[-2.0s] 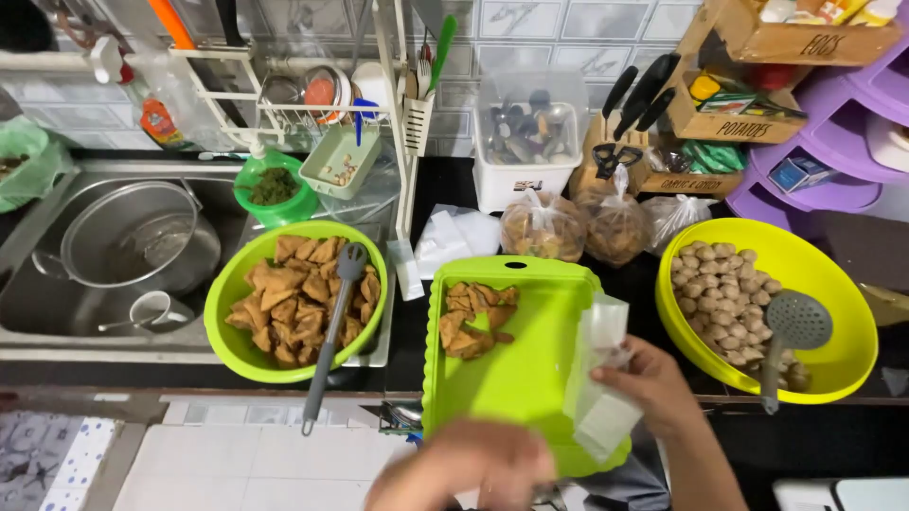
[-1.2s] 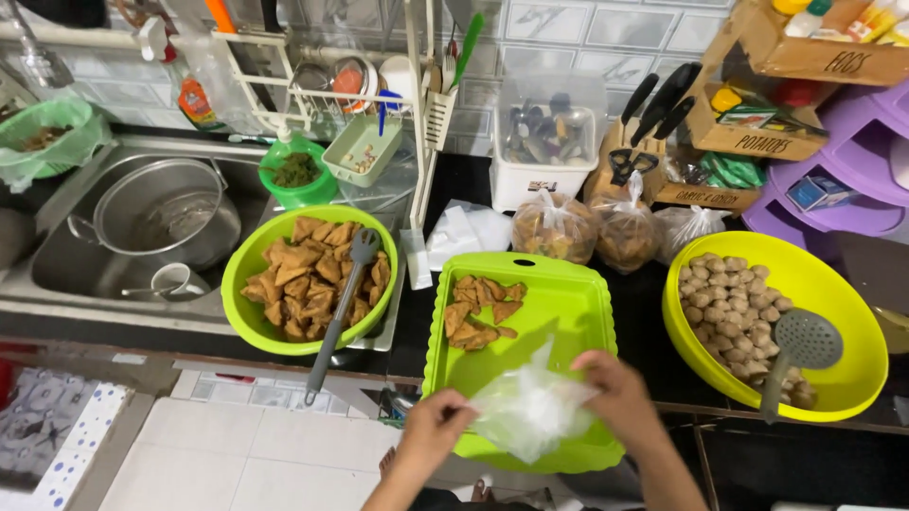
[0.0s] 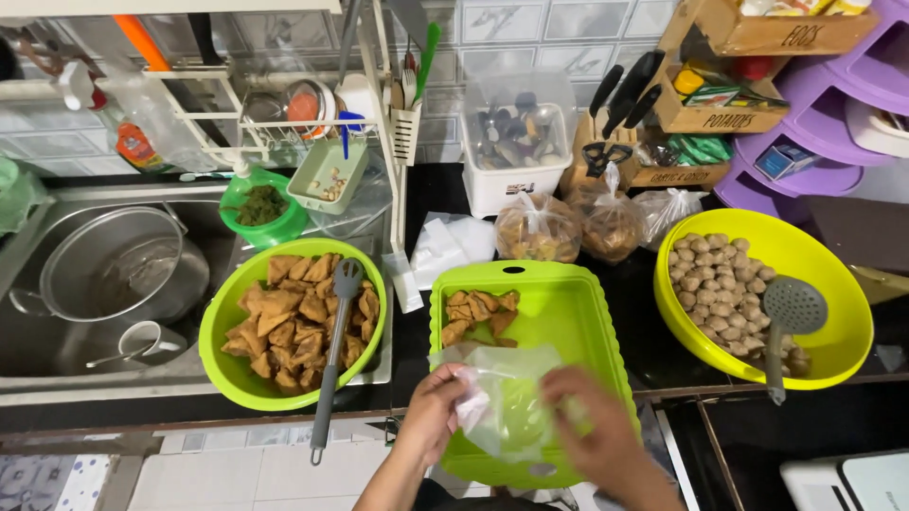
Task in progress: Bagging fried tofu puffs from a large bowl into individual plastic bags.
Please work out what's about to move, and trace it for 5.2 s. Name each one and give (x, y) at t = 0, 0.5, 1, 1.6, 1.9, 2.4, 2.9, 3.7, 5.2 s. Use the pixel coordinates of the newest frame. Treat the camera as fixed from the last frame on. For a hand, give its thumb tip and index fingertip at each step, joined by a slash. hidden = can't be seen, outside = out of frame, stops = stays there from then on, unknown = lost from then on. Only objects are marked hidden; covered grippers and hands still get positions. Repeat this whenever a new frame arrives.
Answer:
clear plastic bag: (507, 402) (522, 405) (522, 436) (498, 432) (504, 426) (501, 422) (511, 432) (504, 429) (495, 422)
handful of fried tofu puffs: (462, 326) (462, 326) (462, 326) (461, 329) (492, 321) (504, 412) hidden hidden hidden
handful of fried tofu puffs: hidden hidden hidden hidden (468, 349) (468, 349) (468, 349) (487, 328) hidden
handful of fried tofu puffs: hidden hidden hidden hidden hidden hidden hidden (493, 301) (511, 325)
left hand: (467, 384)/(474, 374) (516, 439)/(495, 396) (502, 452)/(506, 439) (493, 468)/(491, 426) (469, 427)/(472, 407) (479, 400)/(485, 399) (484, 426)/(494, 418) (480, 425)/(489, 421) (459, 396)/(468, 392)
right hand: (550, 409)/(542, 402) (507, 410)/(510, 411) (492, 346)/(482, 323) (454, 362)/(445, 326) (487, 316)/(470, 305) (489, 422)/(488, 414) (505, 357)/(488, 339) (481, 347)/(471, 334) (503, 327)/(511, 319)

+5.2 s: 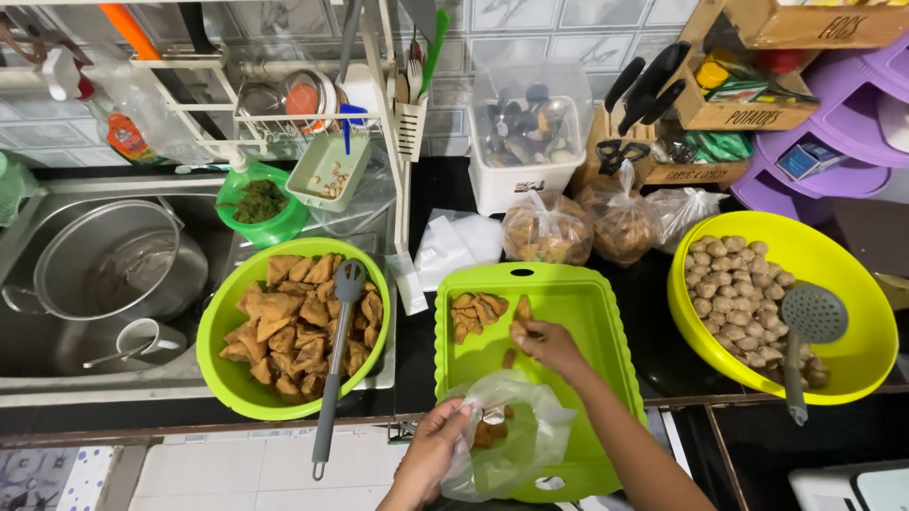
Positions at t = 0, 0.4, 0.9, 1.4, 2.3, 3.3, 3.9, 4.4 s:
clear plastic bag: (504, 434) (505, 439) (506, 440) (504, 437) (504, 438) (496, 432) (485, 439) (486, 436)
handful of fried tofu puffs: (520, 331) (513, 414) hidden hidden hidden hidden hidden hidden
handful of fried tofu puffs: (490, 307) (490, 307) (490, 307) (489, 315) (528, 313) (504, 420) hidden hidden
right hand: (512, 334)/(520, 323) (522, 428)/(498, 406) (484, 328)/(496, 291) (492, 340)/(486, 317) (519, 323)/(530, 319) (502, 437)/(504, 435) (452, 342)/(458, 305) (462, 353)/(461, 323)

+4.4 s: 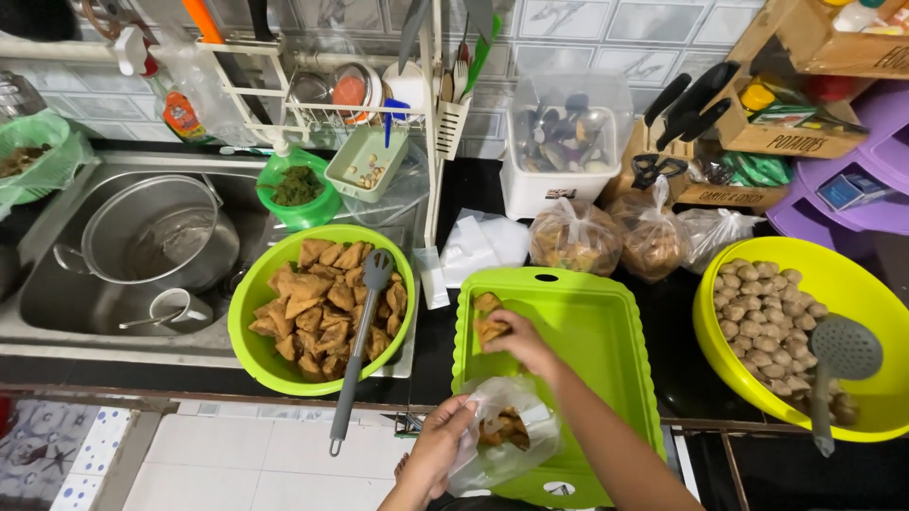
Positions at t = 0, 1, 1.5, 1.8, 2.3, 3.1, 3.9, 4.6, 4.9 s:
clear plastic bag: (501, 433) (512, 432) (507, 429) (495, 431) (489, 417) (448, 423) (475, 424) (501, 418) (511, 418)
handful of fried tofu puffs: (491, 329) (527, 415) hidden hidden hidden hidden hidden hidden hidden
handful of fried tofu puffs: hidden hidden hidden hidden hidden (291, 282) (334, 291) (513, 409) hidden
left hand: (474, 403)/(484, 404) (471, 398)/(482, 394) (482, 415)/(483, 408) (474, 419)/(472, 409) (469, 444)/(470, 401) (446, 427)/(467, 395) (467, 432)/(476, 401) (465, 392)/(474, 387) (473, 392)/(482, 386)
right hand: (483, 349)/(484, 320) (545, 439)/(523, 405) (491, 321)/(494, 287) (483, 314)/(482, 296) (404, 292)/(412, 293) (282, 295)/(288, 282) (316, 282)/(312, 287) (503, 411)/(500, 401) (513, 403)/(523, 387)

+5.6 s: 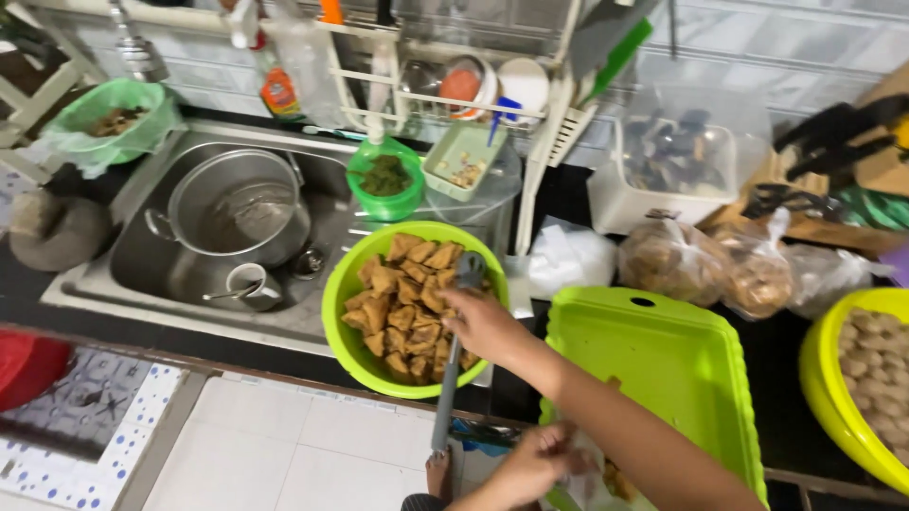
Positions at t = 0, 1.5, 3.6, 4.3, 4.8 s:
clear plastic bag: (599, 468) (606, 459) (633, 421) (618, 409) (607, 399)
handful of fried tofu puffs: (435, 291) (530, 304) hidden hidden hidden
handful of fried tofu puffs: hidden hidden (410, 262) (395, 252) (401, 279)
left hand: (590, 458)/(600, 437) (571, 437)/(577, 427) (577, 447)/(583, 419) unknown
right hand: (442, 320)/(434, 292) (537, 281)/(516, 278) (426, 327)/(395, 275) (395, 269)/(382, 239) (401, 300)/(390, 275)

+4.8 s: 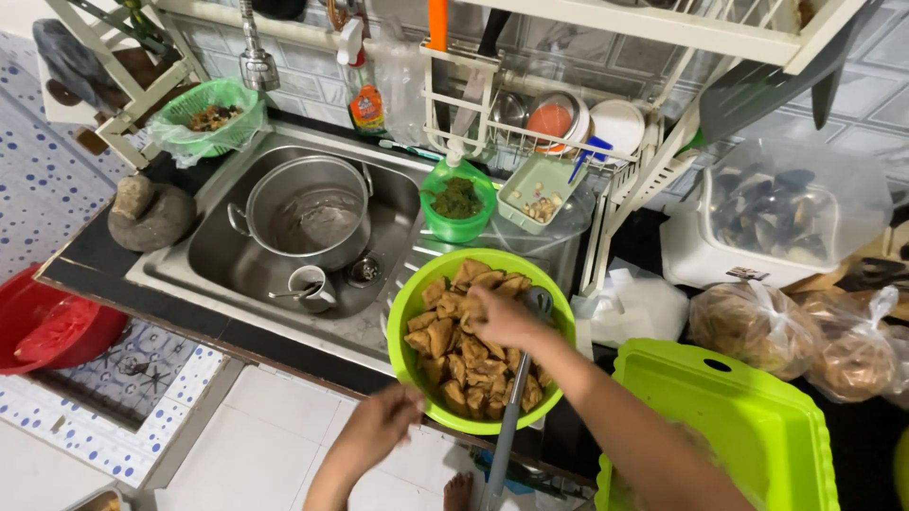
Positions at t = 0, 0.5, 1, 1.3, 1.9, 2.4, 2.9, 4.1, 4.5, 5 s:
clear plastic bag: (679, 457) (679, 457) (679, 457) (679, 457) (727, 503) (714, 498) (729, 500) (731, 485) (726, 492) outside
handful of fried tofu puffs: (476, 307) (487, 324) (543, 349) (668, 372) outside (721, 498) (751, 501) hidden hidden hidden
handful of fried tofu puffs: hidden hidden hidden hidden hidden hidden hidden (470, 355) (469, 361) (550, 340)
left hand: (421, 407)/(424, 414) (451, 348)/(430, 327) (527, 348)/(536, 341) (631, 465)/(630, 455) (665, 510)/(665, 500) outside/(663, 454) outside/(658, 449) outside/(663, 503) outside outside
right hand: (475, 328)/(464, 301) (485, 314)/(482, 304) (527, 329)/(526, 325) (673, 374)/(638, 345) outside outside/(697, 480) outside/(787, 458) (465, 372)/(456, 353) (451, 383)/(446, 352) (555, 314)/(549, 317)

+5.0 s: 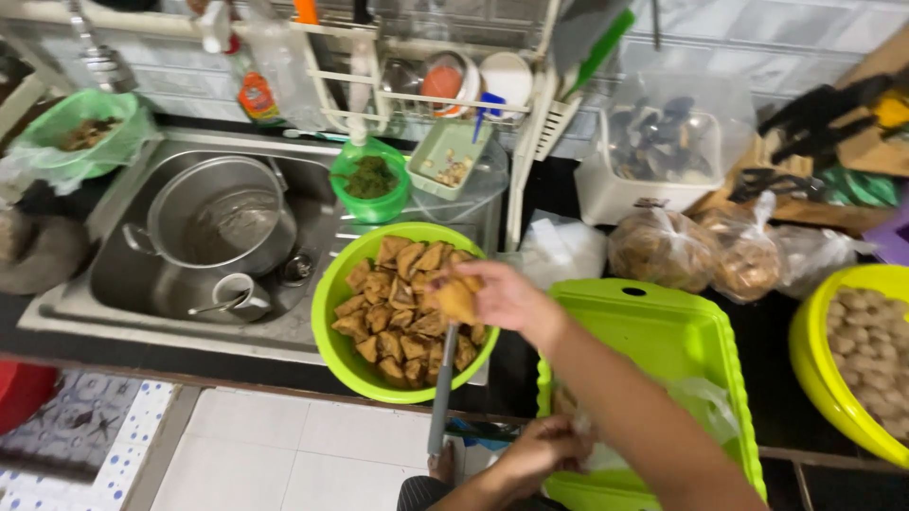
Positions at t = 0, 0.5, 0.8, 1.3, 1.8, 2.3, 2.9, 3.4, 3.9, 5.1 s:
clear plastic bag: (653, 423) (631, 401) (638, 405) (647, 412) (659, 409) (643, 401) (648, 400) (611, 413) (639, 414) (640, 419)
handful of fried tofu puffs: (454, 297) (636, 413) (629, 406) hidden hidden hidden hidden hidden hidden hidden
handful of fried tofu puffs: hidden hidden hidden hidden (411, 263) (408, 265) (393, 257) (525, 292) (632, 423) hidden
left hand: (588, 447)/(588, 439) (579, 411)/(586, 395) (598, 428)/(593, 386) (597, 448)/(593, 431) (589, 457)/(606, 433) (575, 449)/(590, 426) (580, 453)/(597, 411) (586, 450)/(589, 415) (595, 455)/(590, 400) (583, 470)/(587, 437)
right hand: (454, 270)/(450, 275) (626, 420)/(638, 421) (628, 421)/(617, 398) (504, 363)/(488, 336) (434, 297)/(392, 260) (433, 288)/(395, 259) (410, 277)/(367, 255) (554, 276)/(510, 276) (639, 441)/(609, 410) (427, 325)/(409, 297)

